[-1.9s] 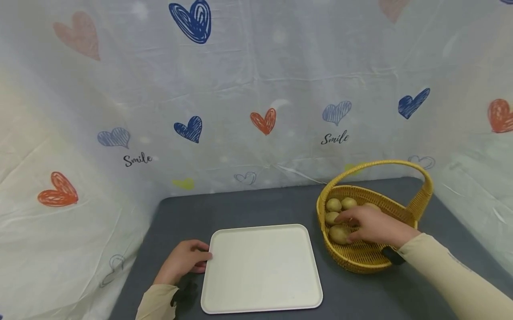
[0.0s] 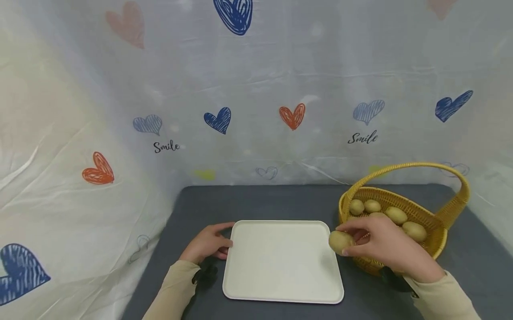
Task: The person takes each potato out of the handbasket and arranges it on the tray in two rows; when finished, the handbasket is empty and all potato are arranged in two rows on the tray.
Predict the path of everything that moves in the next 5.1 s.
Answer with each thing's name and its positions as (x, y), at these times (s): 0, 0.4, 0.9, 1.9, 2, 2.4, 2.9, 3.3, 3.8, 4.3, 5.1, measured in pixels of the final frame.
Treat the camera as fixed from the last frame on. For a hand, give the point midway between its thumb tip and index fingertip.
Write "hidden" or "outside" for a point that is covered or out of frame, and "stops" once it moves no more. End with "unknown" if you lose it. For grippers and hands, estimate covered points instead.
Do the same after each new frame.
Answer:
round brownish potato: (341, 242) (294, 239) (256, 234) (247, 237) stops
right hand: (335, 243) (290, 241) (253, 235) (242, 236) (243, 236) (243, 235) (244, 235) (244, 235) (251, 232) (325, 249) (394, 234)

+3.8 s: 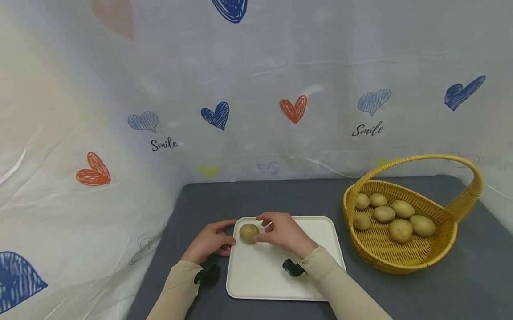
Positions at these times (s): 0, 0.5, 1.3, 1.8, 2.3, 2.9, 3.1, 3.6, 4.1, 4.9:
large oval yellow potato: (401, 231) (401, 231) (402, 230) (403, 232) (400, 232) (375, 230) (359, 234) (308, 230) (279, 227) (273, 233)
right hand: (254, 230) (331, 248) (403, 229) (398, 230) (393, 229) (371, 230) (356, 235) (304, 231) (275, 228) (269, 233)

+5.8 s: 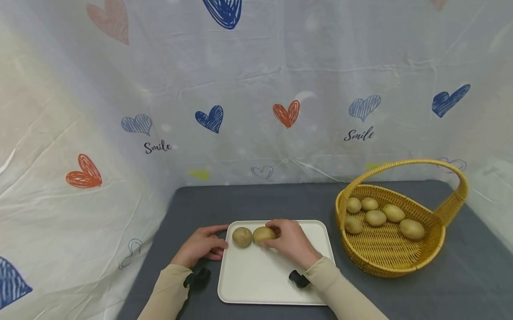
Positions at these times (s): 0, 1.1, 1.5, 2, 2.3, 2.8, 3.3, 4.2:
right hand: (262, 236) (267, 233) (286, 247) (370, 245) (405, 229) (407, 228) (405, 227) (402, 229)

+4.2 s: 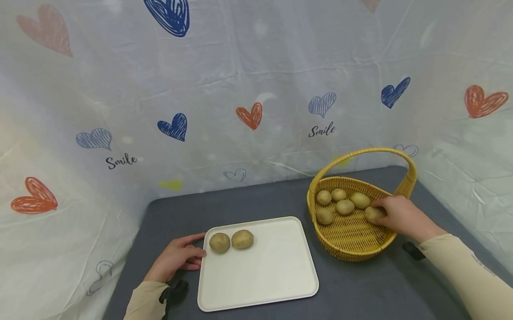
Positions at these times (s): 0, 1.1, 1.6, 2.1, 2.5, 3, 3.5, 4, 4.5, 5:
oval yellow potato: (374, 214) (287, 233) (268, 234) stops
right hand: (369, 215) (287, 234) (264, 234) stops

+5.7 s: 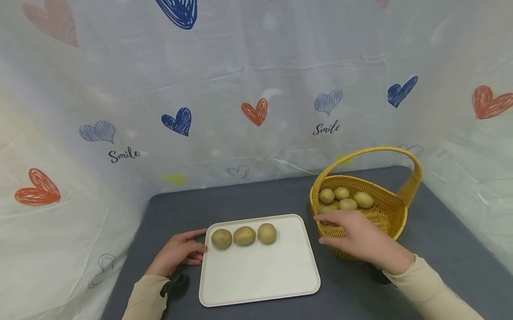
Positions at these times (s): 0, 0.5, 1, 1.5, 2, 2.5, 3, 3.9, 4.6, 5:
oval pale yellow potato: (363, 199) (363, 199) (363, 198) (362, 200) (363, 203) (360, 202) (339, 218) (287, 229) stops
right hand: (315, 231) (358, 202) (351, 195) (351, 201) (359, 204) (354, 201) (336, 219) (284, 230) stops

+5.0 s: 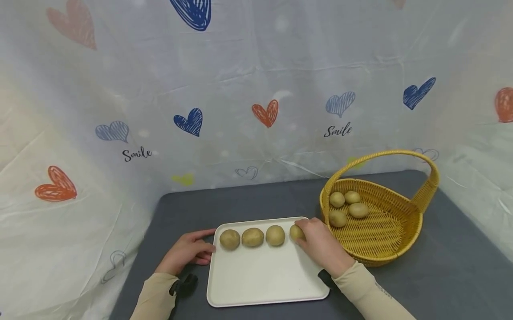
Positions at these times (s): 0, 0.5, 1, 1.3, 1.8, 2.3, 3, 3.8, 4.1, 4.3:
right hand: (295, 234) (295, 233) (296, 232) (296, 233) (296, 232) (295, 231) (316, 233) (335, 212) (334, 216) (334, 218)

